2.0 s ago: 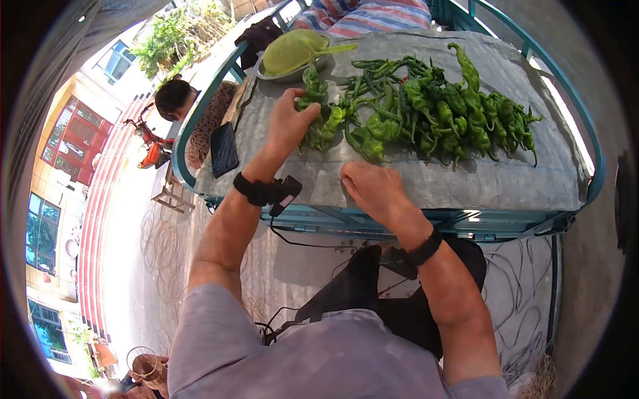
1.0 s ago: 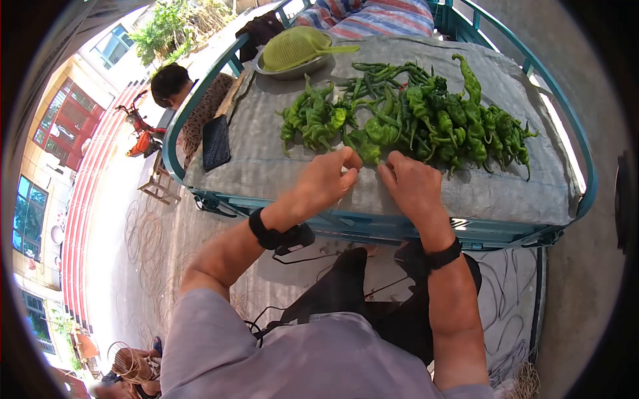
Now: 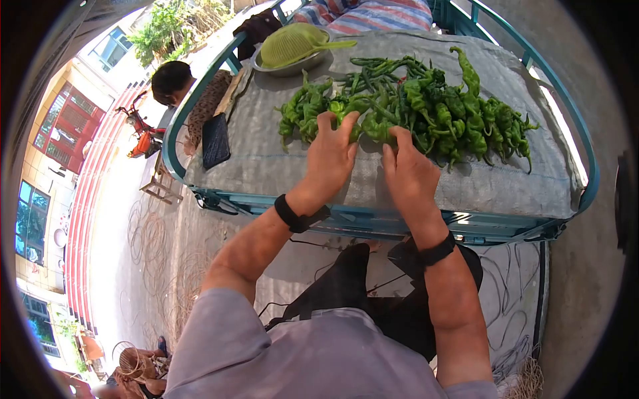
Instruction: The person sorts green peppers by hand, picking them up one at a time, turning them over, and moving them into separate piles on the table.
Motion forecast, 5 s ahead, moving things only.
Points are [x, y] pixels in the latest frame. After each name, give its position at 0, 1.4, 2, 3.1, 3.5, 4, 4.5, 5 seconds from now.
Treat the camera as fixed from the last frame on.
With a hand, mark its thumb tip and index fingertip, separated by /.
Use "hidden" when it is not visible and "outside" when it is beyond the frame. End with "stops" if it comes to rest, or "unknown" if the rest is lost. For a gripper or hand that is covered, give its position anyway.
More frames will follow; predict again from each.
plump crinkled green pepper: [376, 127] [356, 98] [353, 98] hidden hidden hidden hidden hidden
slender green pepper: hidden [376, 126] [376, 125] [336, 82] hidden hidden hidden hidden
small bright green pepper: hidden hidden hidden hidden [379, 117] [379, 117] [374, 112] [351, 118]
left hand: [355, 143]/[355, 119] [360, 115]/[368, 98] [368, 149]/[366, 138] [353, 99]/[335, 89] [362, 105]/[352, 85] [367, 108]/[363, 95] [361, 121]/[357, 111] [344, 101]/[341, 100]
right hand: [385, 147]/[391, 136] [388, 154]/[395, 152] [378, 151]/[391, 153] [351, 148]/[357, 140] [368, 149]/[376, 139] [373, 152]/[377, 142] [374, 143]/[371, 131] [353, 147]/[350, 137]

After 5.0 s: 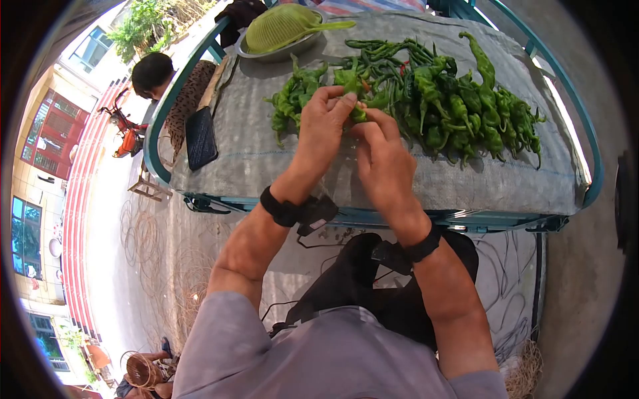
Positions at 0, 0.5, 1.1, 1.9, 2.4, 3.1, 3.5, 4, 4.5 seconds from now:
small bright green pepper: [356, 110] [360, 87] hidden hidden hidden hidden hidden hidden hidden
thin dark green chili: hidden hidden [408, 90] [404, 78] [389, 63] hidden hidden hidden hidden
left hand: [350, 91]/[345, 89] [369, 94]/[364, 74] [363, 110]/[382, 98] [411, 100]/[396, 77] [389, 75]/[367, 53] [432, 78]/[413, 69] [412, 65]/[402, 59] [367, 72]/[359, 54] [403, 96]/[390, 104]
right hand: [361, 144]/[357, 133] [358, 143]/[362, 130] [363, 149]/[360, 140] [366, 146]/[363, 139] [365, 153]/[366, 143] [373, 160]/[368, 142] [368, 157]/[367, 146] [395, 132]/[414, 126] [397, 132]/[406, 134]

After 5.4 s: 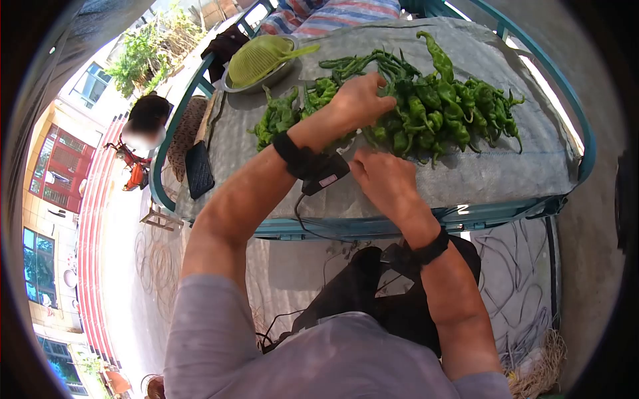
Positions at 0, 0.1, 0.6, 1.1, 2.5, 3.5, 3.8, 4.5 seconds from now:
wavy light green pepper: hidden hidden hidden hidden [392, 103] [304, 59] [323, 78] [319, 81]
left hand: [392, 104]/[378, 85] [399, 99]/[383, 78] [404, 99]/[385, 68] [400, 93]/[377, 69] [314, 99]/[300, 81] [318, 79]/[301, 90] [323, 83]/[302, 83] [333, 103]/[341, 90]
right hand: [355, 163]/[363, 164] [356, 163]/[362, 163] [360, 171]/[359, 154] [358, 166]/[361, 160] [370, 141]/[375, 132] [361, 137]/[371, 113] [352, 127]/[357, 118] [338, 142]/[338, 134]

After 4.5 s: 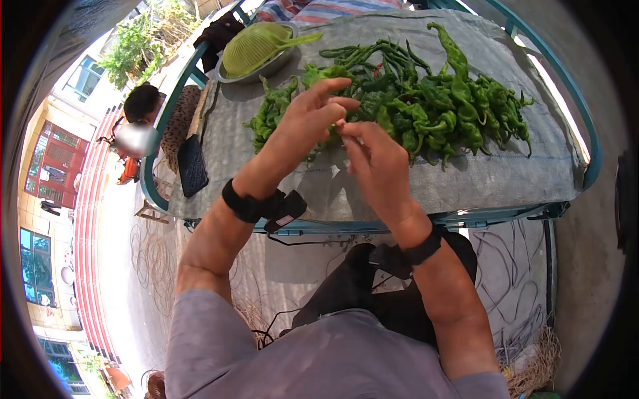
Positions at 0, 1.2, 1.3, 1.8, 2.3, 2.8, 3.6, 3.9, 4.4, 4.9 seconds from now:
curved dark green pepper: [375, 86] [368, 45] [371, 56] [351, 79] [367, 81] hidden hidden hidden hidden hidden
left hand: [342, 99]/[350, 84] [375, 49]/[370, 58] [367, 51]/[368, 63] [345, 66]/[342, 77] [377, 142]/[379, 124] [382, 174]/[376, 161] [381, 156]/[380, 164] [382, 159]/[377, 163] [372, 164]/[371, 166] [381, 110]/[389, 80]
right hand: [346, 142]/[345, 133] [371, 131]/[383, 118] [378, 120]/[400, 103] [367, 132]/[373, 137] [381, 137]/[386, 138] [399, 121]/[397, 116] [460, 166]/[465, 174] [471, 158]/[471, 168] [473, 167]/[470, 177] [466, 165]/[468, 174]

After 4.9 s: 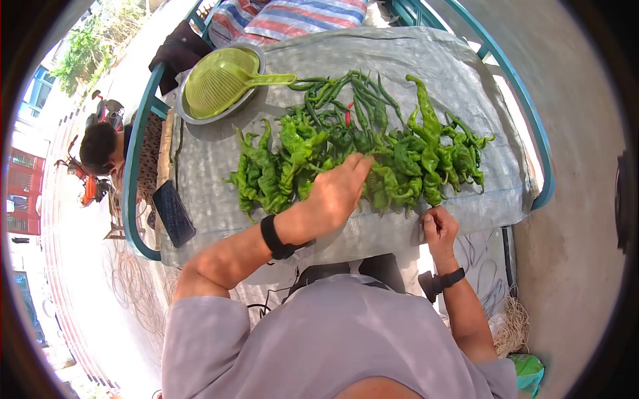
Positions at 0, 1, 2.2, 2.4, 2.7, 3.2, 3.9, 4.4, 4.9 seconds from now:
bent light green pepper: [401, 192] [374, 207] [304, 136] hidden hidden hidden hidden hidden hidden
tapered bumpy light green pepper: hidden hidden [428, 167] [424, 175] [399, 135] [302, 99] [287, 105] stops
crooked green pepper: hidden hidden hidden hidden hidden [379, 167] [355, 142] [308, 126] hidden
thick wrinkled green pepper: hidden hidden hidden hidden hidden hidden hidden [372, 154] [363, 141]
left hand: [359, 181]/[369, 157] [365, 200]/[375, 182] [305, 119]/[292, 113] [327, 134]/[322, 126] [367, 193]/[385, 150] [299, 155]/[322, 127] [345, 171]/[363, 147] [306, 155]/[326, 115] [328, 155]/[347, 117]
right hand: [426, 215]/[427, 219] [387, 212]/[391, 190] [427, 197]/[428, 184] [450, 175]/[441, 181] [448, 157]/[421, 165] [390, 180]/[391, 159] [375, 156]/[366, 156] [358, 189]/[346, 160] [371, 156]/[375, 127]

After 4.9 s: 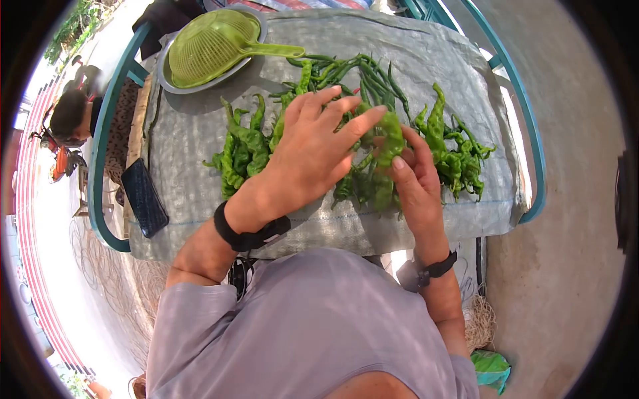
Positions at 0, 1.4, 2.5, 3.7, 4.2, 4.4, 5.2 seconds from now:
curved pointed green pepper: hidden hidden [403, 126] [354, 121] hidden hidden hidden
broad green pepper: [380, 190] [380, 190] [380, 190] [391, 180] [392, 151] [386, 155] [360, 126]
left hand: [344, 149]/[379, 111] [308, 128]/[349, 107] [346, 155]/[363, 134] [358, 145]/[338, 129] [366, 172]/[391, 135] [367, 170]/[395, 144] [349, 152]/[374, 132]
right hand: [394, 159]/[398, 125] [380, 131]/[386, 112] [403, 157]/[414, 123] [386, 211]/[392, 190] [394, 186]/[401, 150] [392, 189]/[392, 149] [418, 199]/[437, 174]

